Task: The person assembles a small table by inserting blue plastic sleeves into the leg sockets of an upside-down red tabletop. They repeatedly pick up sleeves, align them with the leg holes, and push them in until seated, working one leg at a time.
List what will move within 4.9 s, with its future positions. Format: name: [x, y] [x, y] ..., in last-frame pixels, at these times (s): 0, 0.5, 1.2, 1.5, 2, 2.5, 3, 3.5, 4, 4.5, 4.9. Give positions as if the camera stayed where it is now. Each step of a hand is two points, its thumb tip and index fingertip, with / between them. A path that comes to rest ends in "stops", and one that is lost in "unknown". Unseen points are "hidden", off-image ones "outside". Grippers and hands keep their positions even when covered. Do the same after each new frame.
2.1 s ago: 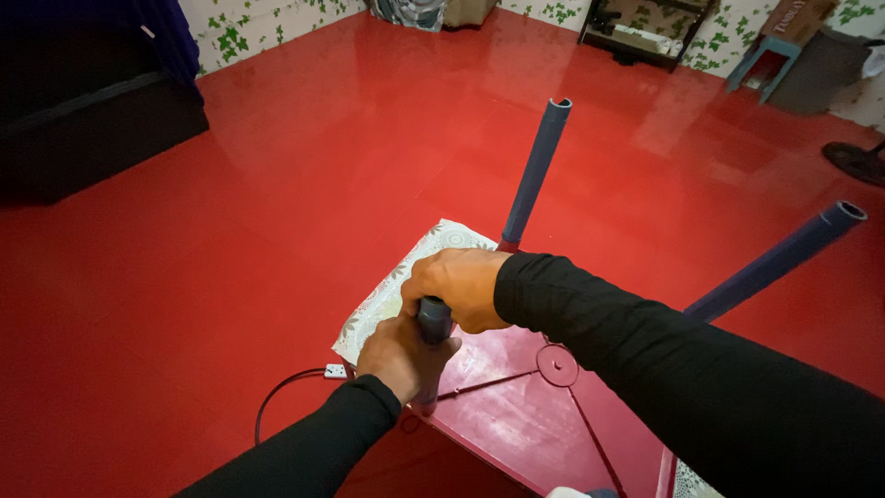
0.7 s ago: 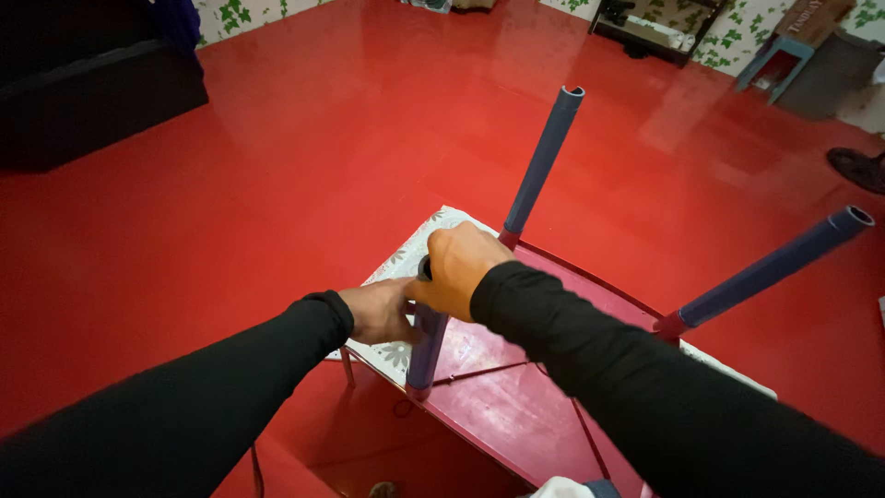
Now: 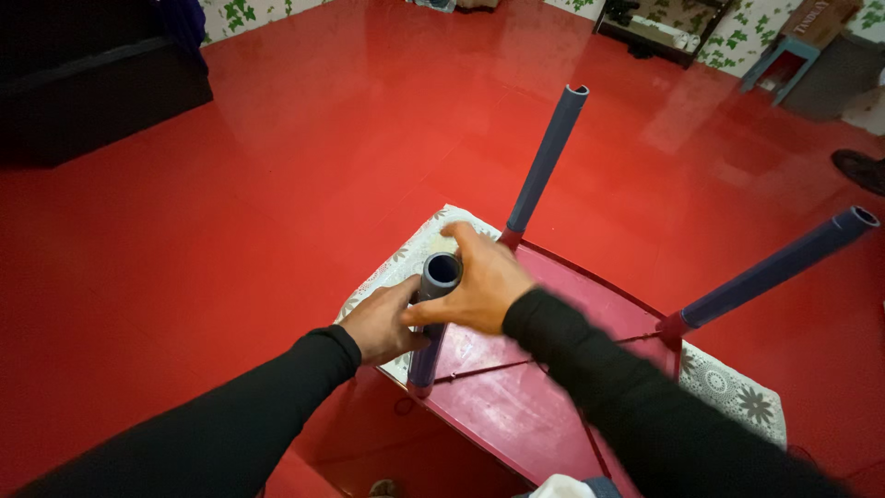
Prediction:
blue plastic leg tube: [431, 321] [431, 316] [424, 318] [430, 316] [433, 316] [452, 225] [428, 241] [407, 275] [416, 275] [416, 279] [413, 283]
left hand: [424, 345]/[429, 303] [443, 345]/[434, 289] [439, 339]/[447, 291] [448, 338]/[425, 289] [433, 351]/[433, 305] [461, 252]/[437, 217] [430, 278]/[413, 253] [414, 282]/[397, 264] [421, 283]/[402, 273] [417, 289]/[402, 278] [416, 297]/[401, 278]
right hand: [412, 318]/[445, 232] [441, 308]/[416, 253] [412, 308]/[434, 282] [436, 304]/[420, 273] [451, 308]/[422, 281] [438, 227]/[444, 211] [435, 226]/[462, 223] [410, 274]/[436, 277] [414, 278]/[438, 283] [425, 281]/[448, 288] [428, 278]/[450, 286]

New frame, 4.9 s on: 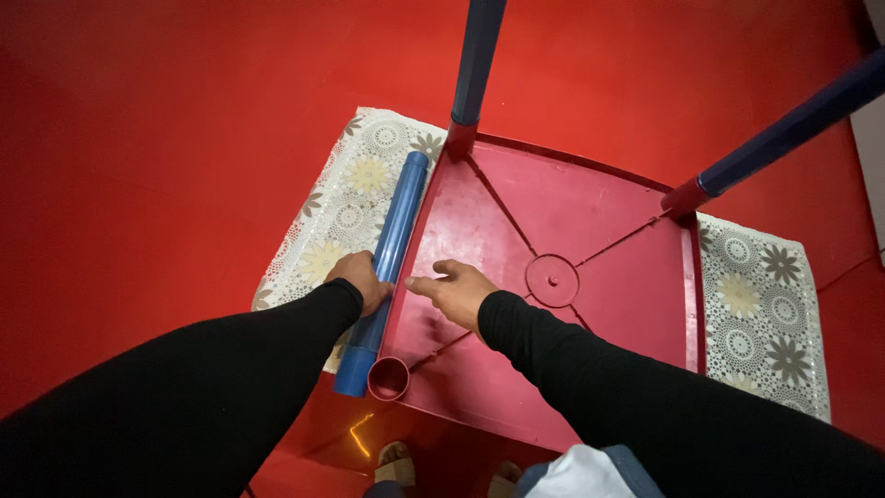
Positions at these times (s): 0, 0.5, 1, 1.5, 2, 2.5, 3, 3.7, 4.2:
blue plastic leg tube: [384, 268] [430, 272] stops
left hand: [395, 289]/[366, 264] [421, 288]/[368, 227] [441, 328]/[393, 235] [572, 358]/[539, 248] outside outside outside outside outside
right hand: [410, 281]/[439, 267] [406, 295]/[456, 230] [441, 333]/[503, 235] [570, 360]/[648, 277] outside outside outside outside outside

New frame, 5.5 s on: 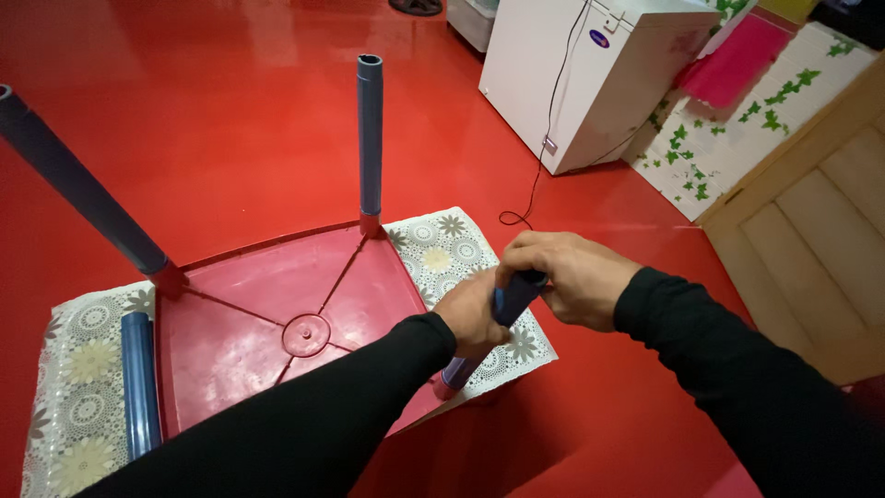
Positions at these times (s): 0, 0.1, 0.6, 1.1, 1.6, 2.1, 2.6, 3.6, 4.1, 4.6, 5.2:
blue plastic leg tube: [488, 329] [489, 327] [487, 326] [498, 265] [505, 210] [491, 288] [484, 298] [459, 277] stops
blue plastic leg tube: [371, 136] [371, 136] [371, 136] [371, 136] [371, 136] [371, 136] [371, 136] [361, 131] [363, 114] [363, 113] [364, 102]
left hand: [517, 339]/[505, 290] [512, 337]/[512, 293] [494, 340]/[496, 303] [530, 265]/[499, 225] [512, 168]/[478, 176] [489, 302]/[480, 295] [490, 310]/[475, 309] [372, 135]/[366, 99] [386, 123]/[355, 107] [386, 135]/[358, 111] [384, 121]/[369, 97]
right hand: [543, 290]/[506, 278] [528, 300]/[508, 258] [538, 293]/[498, 280] [530, 261]/[576, 172] [501, 241]/[503, 222] [489, 296]/[495, 284] [484, 308]/[491, 296] [338, 66]/[377, 76] [370, 89]/[365, 73] [373, 83]/[364, 73] [370, 66]/[395, 65]

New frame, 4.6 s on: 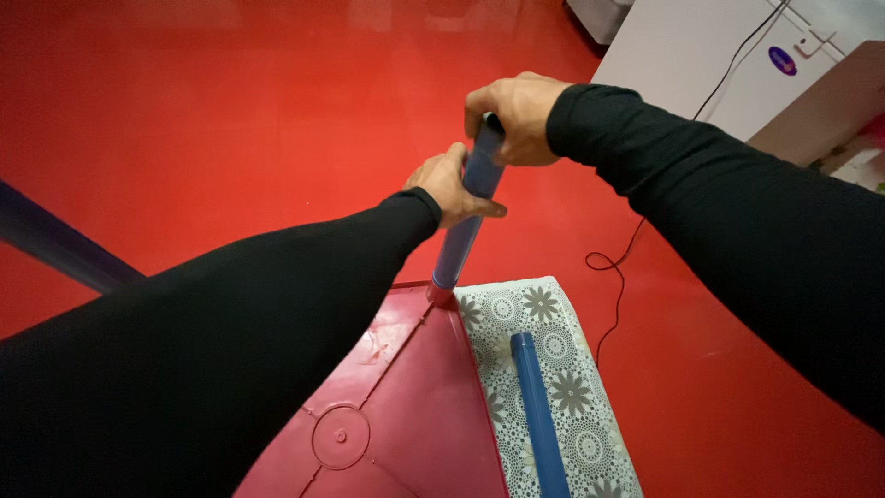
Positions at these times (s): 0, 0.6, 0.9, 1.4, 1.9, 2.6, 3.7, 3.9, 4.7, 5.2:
blue plastic leg tube: [469, 203] [476, 195] [472, 198] [510, 150] [543, 261] [515, 336] [470, 368] stops
blue plastic leg tube with chipped end: [62, 242] [62, 242] [62, 242] [62, 242] [62, 242] [62, 242] [62, 242] [62, 242] outside outside
left hand: [489, 215]/[457, 170] [495, 205]/[478, 160] [497, 193]/[488, 147] [549, 76]/[507, 56] [540, 275]/[531, 265] [525, 349]/[508, 339] [183, 333]/[153, 332] [115, 253]/[44, 185] [133, 227]/[128, 189] [139, 225]/[101, 184]
right hand: [495, 158]/[484, 136] [498, 132]/[533, 130] [514, 147]/[475, 75] [487, 183]/[497, 144] [533, 234]/[541, 240] [513, 332]/[534, 298] [322, 257]/[373, 200] [48, 180]/[148, 97] [86, 173]/[64, 156] [23, 176]/[56, 146]

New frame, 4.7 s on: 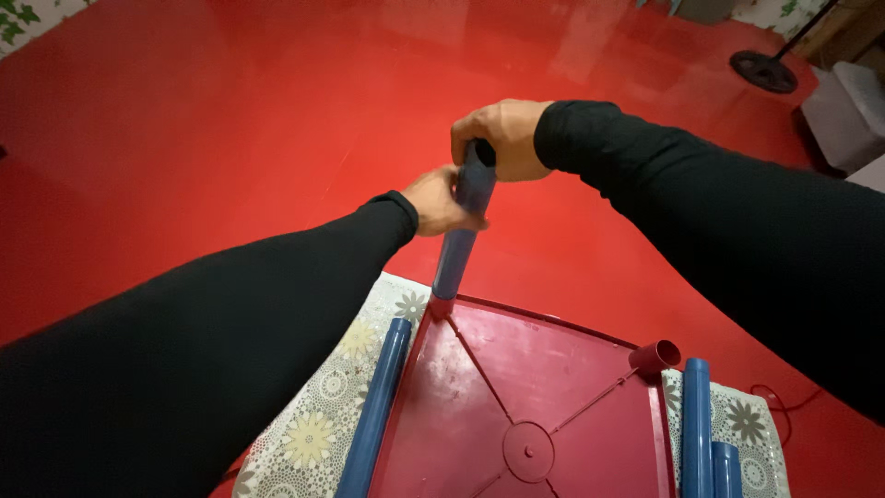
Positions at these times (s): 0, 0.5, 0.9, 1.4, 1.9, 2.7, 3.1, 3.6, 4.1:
blue plastic leg tube with chipped end: [462, 221] [458, 219] [454, 217] [459, 214] [456, 204] [456, 129] [358, 181] [304, 355] [322, 359]
left hand: [484, 226]/[478, 192] [481, 224]/[458, 181] [459, 234]/[459, 219] [476, 235]/[443, 183] [473, 224]/[457, 184] [475, 114]/[443, 77] [401, 129]/[361, 99] [356, 299]/[320, 282] [362, 306]/[327, 297]
right hand: [493, 182]/[469, 160] [464, 174]/[482, 156] [443, 170]/[506, 121] [478, 181]/[455, 153] [450, 179]/[479, 152] [457, 91]/[484, 65] [410, 204]/[433, 180] [400, 336]/[428, 310] [436, 339]/[465, 316]

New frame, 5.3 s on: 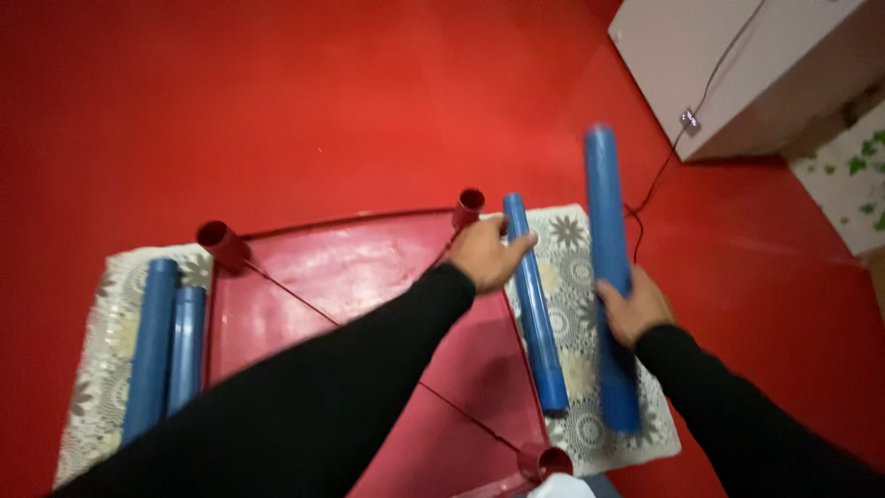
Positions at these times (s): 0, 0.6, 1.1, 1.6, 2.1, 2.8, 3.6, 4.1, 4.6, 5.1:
blue plastic leg tube: [611, 281] [200, 49] [144, 109] [141, 122] [135, 134] [151, 149] [153, 168] stops
blue plastic leg tube: [534, 302] [534, 302] [534, 302] [534, 302] [534, 302] [534, 302] [534, 302] [534, 302] [579, 276] [565, 64]
left hand: [531, 239]/[510, 234] [237, 64]/[170, 17] [193, 131]/[139, 89] [194, 160]/[155, 112] [181, 109]/[125, 70] [182, 134]/[148, 88] [204, 167]/[78, 151] [535, 317]/[505, 305] [585, 299]/[563, 294] [594, 31]/[537, 3]
right hand: [599, 283]/[616, 271] [209, 51]/outside [89, 44]/outside [87, 58]/outside [82, 54]/outside [108, 64]/[77, 9] [440, 185]/[471, 173] [537, 337]/[572, 323] [577, 321]/[590, 310] [605, 81]/[605, 40]

